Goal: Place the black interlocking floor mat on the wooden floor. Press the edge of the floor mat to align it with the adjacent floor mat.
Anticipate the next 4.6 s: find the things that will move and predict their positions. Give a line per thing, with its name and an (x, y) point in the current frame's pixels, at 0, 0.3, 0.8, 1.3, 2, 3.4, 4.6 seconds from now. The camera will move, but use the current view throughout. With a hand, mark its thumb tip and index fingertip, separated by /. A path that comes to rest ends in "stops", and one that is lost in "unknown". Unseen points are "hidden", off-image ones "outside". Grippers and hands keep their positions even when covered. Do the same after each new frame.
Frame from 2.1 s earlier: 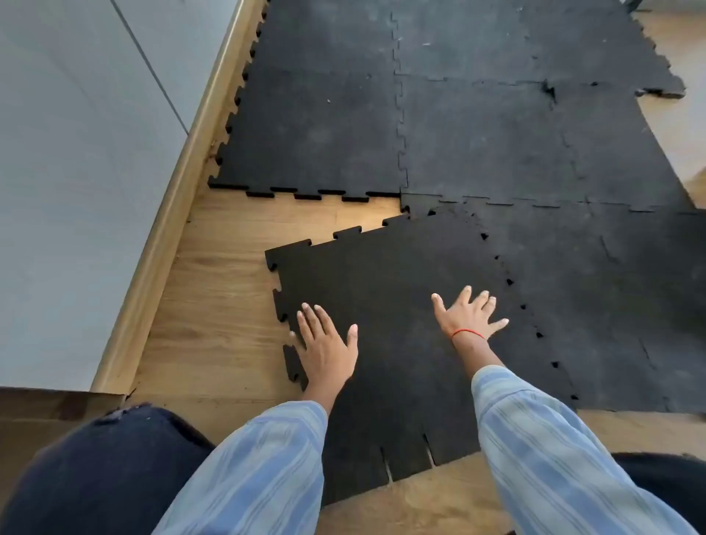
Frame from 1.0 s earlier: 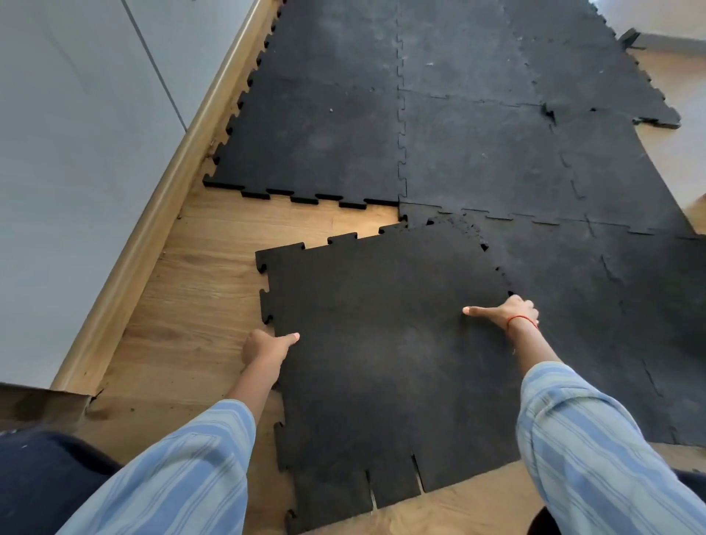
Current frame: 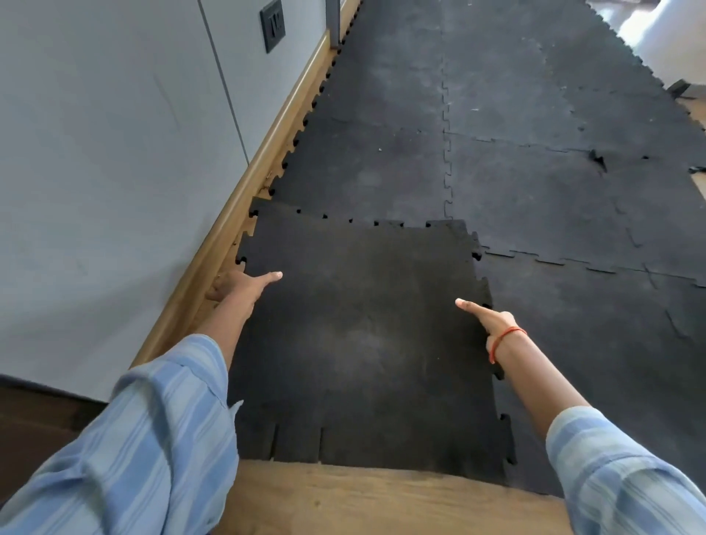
black interlocking floor mat: (361, 329) (353, 326) (345, 328) (349, 323) (353, 324) (334, 328) (337, 328)
left hand: (282, 272)/(232, 272) (316, 330)/(289, 281) (343, 373)/(331, 313) (335, 372)/(324, 306) (315, 296)/(256, 284) (318, 278)/(282, 252) (319, 270)/(293, 222)
right hand: (453, 298)/(484, 314) (418, 313)/(440, 322) (404, 333)/(436, 323) (417, 332)/(461, 325) (418, 319)/(465, 321) (428, 303)/(449, 323) (387, 289)/(403, 252)

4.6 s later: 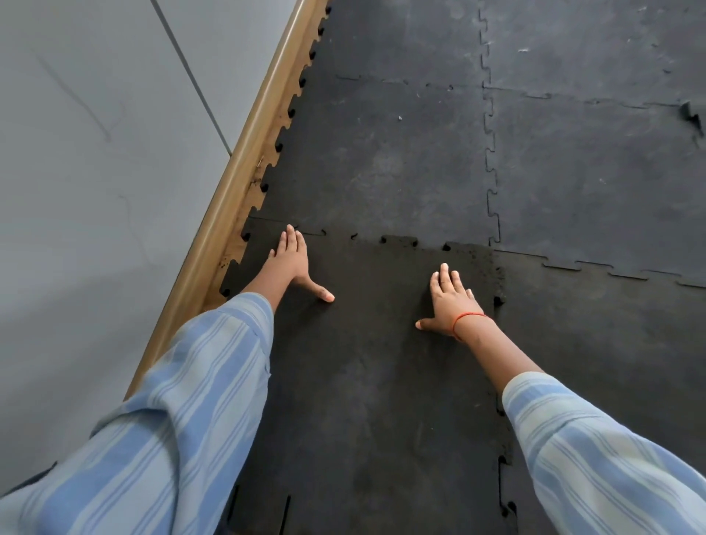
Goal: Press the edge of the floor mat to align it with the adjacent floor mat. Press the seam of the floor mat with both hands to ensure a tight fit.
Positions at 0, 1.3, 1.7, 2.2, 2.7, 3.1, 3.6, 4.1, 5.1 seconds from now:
black interlocking floor mat: (355, 375) (352, 364) (347, 363) (347, 363) (343, 362) (341, 361) (340, 360) (338, 361) (344, 363)
left hand: (329, 297)/(294, 230) (407, 317)/(410, 249) (413, 311)/(412, 250) (437, 286)/(434, 254) (463, 296)/(459, 263) (465, 297)/(460, 265) (468, 296)/(466, 262) (486, 340)/(477, 297) (501, 366)/(497, 314)
right hand: (417, 323)/(437, 271) (428, 322)/(460, 251) (458, 314)/(495, 276) (465, 307)/(492, 278) (511, 298)/(498, 280) (512, 301)/(496, 280) (499, 316)/(493, 283) (506, 363)/(518, 339) (515, 393)/(515, 363)

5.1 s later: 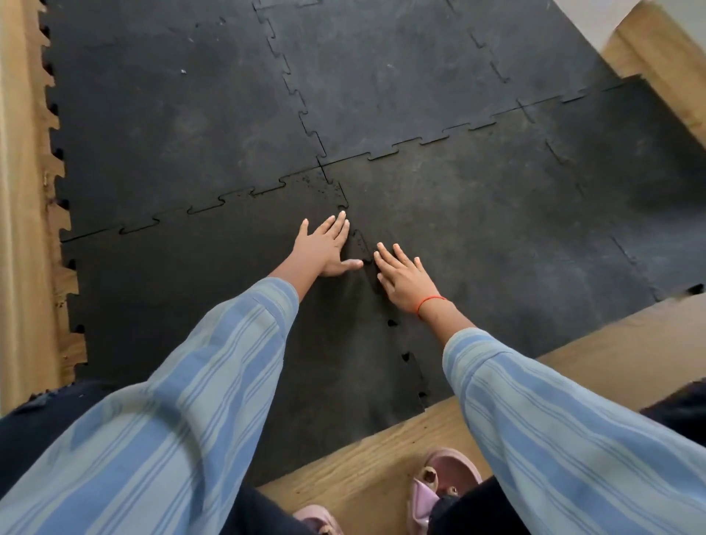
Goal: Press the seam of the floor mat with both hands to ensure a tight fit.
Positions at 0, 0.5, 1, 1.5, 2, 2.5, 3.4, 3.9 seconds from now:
black interlocking floor mat: (232, 328) (224, 314) (221, 309) (227, 314) (232, 317) (230, 322) (248, 323) (248, 323)
left hand: (362, 259)/(345, 219) (379, 295)/(355, 244) (393, 326)/(364, 255) (375, 303)/(357, 251) (356, 275)/(344, 237) (330, 233)/(326, 206) (271, 231)/(240, 199) (183, 265)/(108, 232)
right hand: (381, 274)/(375, 251) (390, 313)/(398, 284) (416, 353)/(431, 327) (385, 369)/(395, 337) (375, 333)/(384, 302) (352, 264)/(350, 235) (288, 204)/(284, 181) (236, 237)/(221, 205)

